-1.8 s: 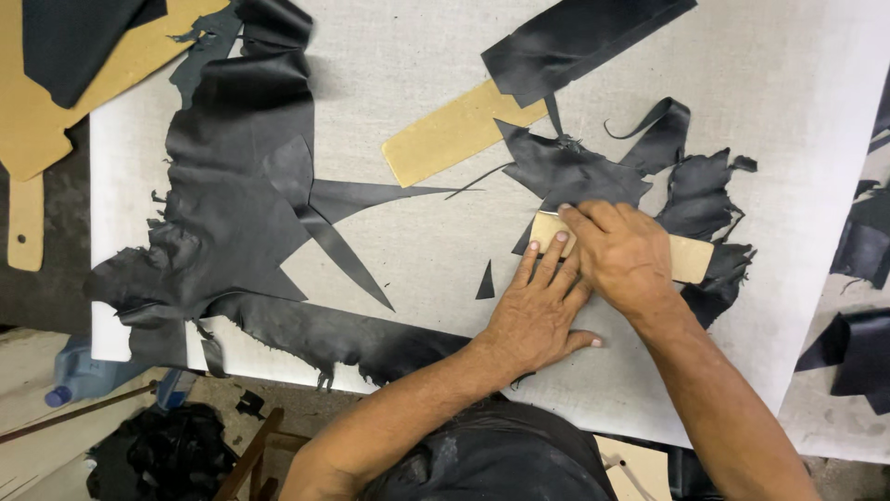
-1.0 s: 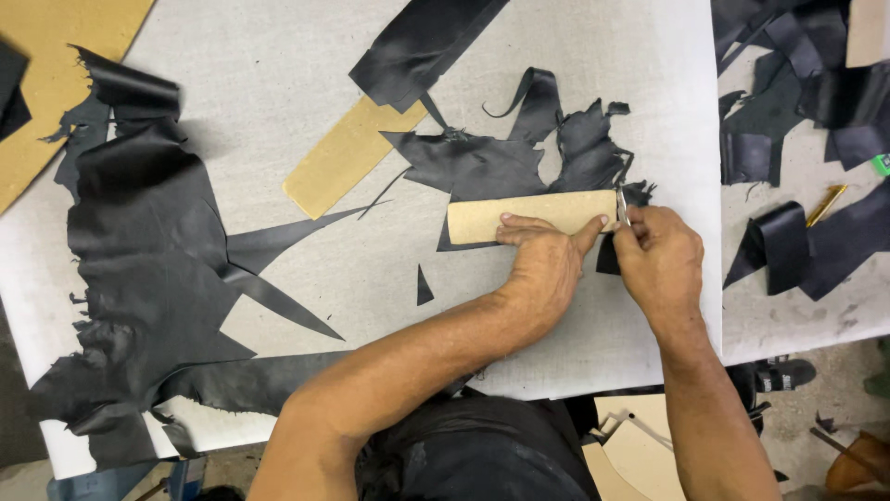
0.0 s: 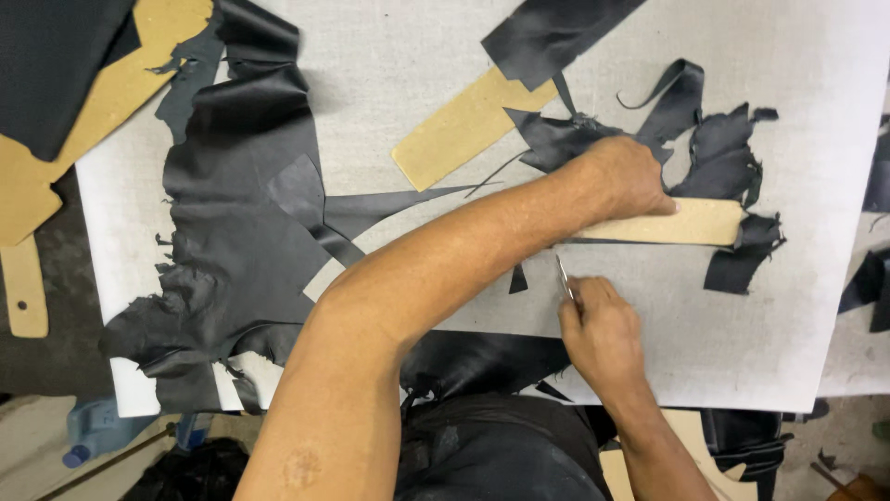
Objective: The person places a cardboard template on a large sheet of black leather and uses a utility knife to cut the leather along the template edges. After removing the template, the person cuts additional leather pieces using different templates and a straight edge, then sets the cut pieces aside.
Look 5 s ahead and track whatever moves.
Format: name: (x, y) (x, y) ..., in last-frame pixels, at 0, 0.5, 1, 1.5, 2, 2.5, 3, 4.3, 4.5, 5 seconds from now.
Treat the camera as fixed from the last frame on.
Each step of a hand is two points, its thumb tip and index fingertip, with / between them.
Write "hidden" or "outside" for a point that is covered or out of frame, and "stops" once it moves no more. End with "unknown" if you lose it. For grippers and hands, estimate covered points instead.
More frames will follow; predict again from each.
utility knife: (565, 278) (581, 236) (756, 212) (717, 333) (723, 287) (729, 244) hidden (648, 247) (526, 179) (507, 116)
pale beige cardboard template: (661, 223) (658, 217) (617, 217) (571, 267) outside stops
large black leather sheet: (236, 223) (236, 223) (236, 223) (236, 223) (236, 223) (236, 223) (243, 255) (259, 240) (250, 243) (257, 252)
ragged black leather offcut: (702, 170) (702, 170) (702, 170) (783, 267) hidden hidden hidden hidden hidden hidden
small leather scrap with curled tail: (674, 100) (674, 100) (674, 100) (674, 100) (667, 68) (655, 87) (646, 86) hidden hidden hidden
rectangular black leather piece: hidden hidden hidden (599, 250) (866, 236) stops
left hand: (659, 217)/(637, 202) (626, 201)/(659, 212) (597, 223)/(630, 193) (600, 268)/(581, 259) (739, 108)/(733, 76) (599, 272)/(581, 270) (360, 338)/(344, 320) (436, 382)/(417, 312) (447, 377)/(431, 314) (346, 360)/(312, 316)
right hand: (566, 286)/(572, 275) (610, 257)/(591, 236) (736, 220)/(785, 184) (748, 341)/(745, 337) (676, 437)/(680, 433) (705, 243)/(723, 233) (596, 92)/(599, 76) (633, 258)/(656, 248) (522, 189)/(531, 156) (524, 121)/(506, 82)

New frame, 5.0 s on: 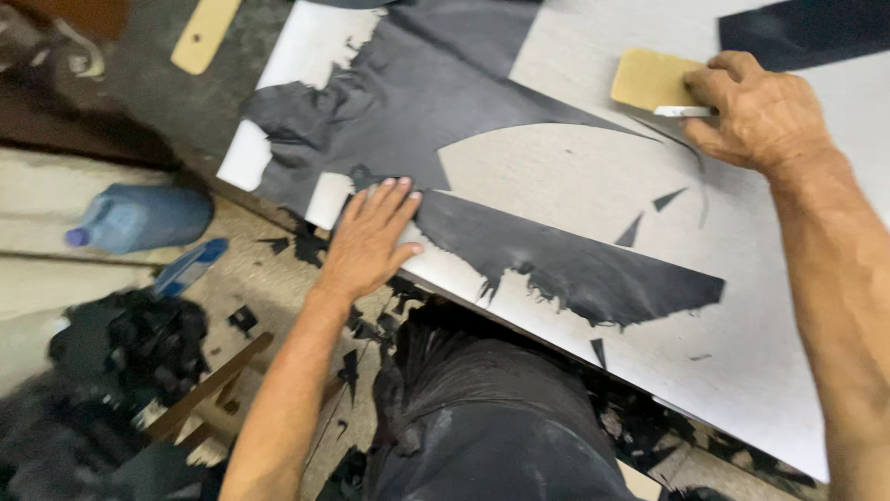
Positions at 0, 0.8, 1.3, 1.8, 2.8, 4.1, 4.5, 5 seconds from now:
utility knife: (681, 111) (675, 345) (697, 334) (672, 306) (521, 310) (742, 308) (715, 314) (736, 319)
yellow rectangular cardboard template: (670, 84) (590, 263) (599, 270) (597, 270) (622, 287) (536, 110) stops
rectangular black leather piece: hidden hidden hidden hidden hidden (593, 270) (832, 73) (770, 36)
left hand: (423, 248)/(417, 194) (550, 338)/(569, 285) (577, 354)/(593, 283) (618, 357)/(635, 299) (609, 268)/(620, 265) (612, 279)/(602, 262) (826, 73)/(816, 50) (638, 260)/(633, 234)
right hand: (694, 122)/(699, 81) (656, 339)/(682, 321) (688, 354)/(705, 339) (662, 319)/(671, 308) (520, 320)/(527, 307) (746, 311)/(763, 294) (724, 312)/(735, 301) (747, 313)/(749, 309)

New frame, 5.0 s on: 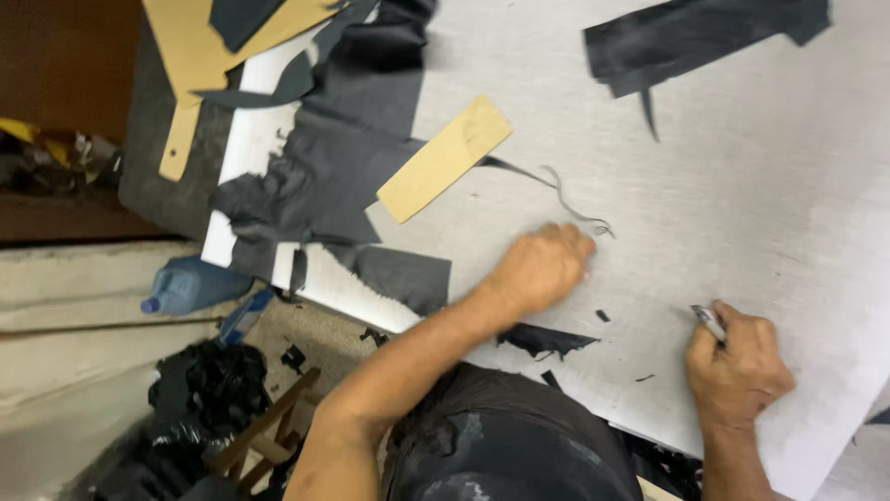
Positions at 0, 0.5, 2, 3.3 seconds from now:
utility knife: (709, 323) (649, 316) (703, 136) outside
large black leather sheet: (341, 160) (347, 163) (345, 259) (500, 456)
left hand: (586, 276)/(576, 251) (395, 263)/(386, 259) (288, 352)/(278, 348) (380, 326)/(396, 328)
right hand: (720, 316)/(721, 311) (630, 320)/(653, 320) (679, 143)/(699, 127) outside

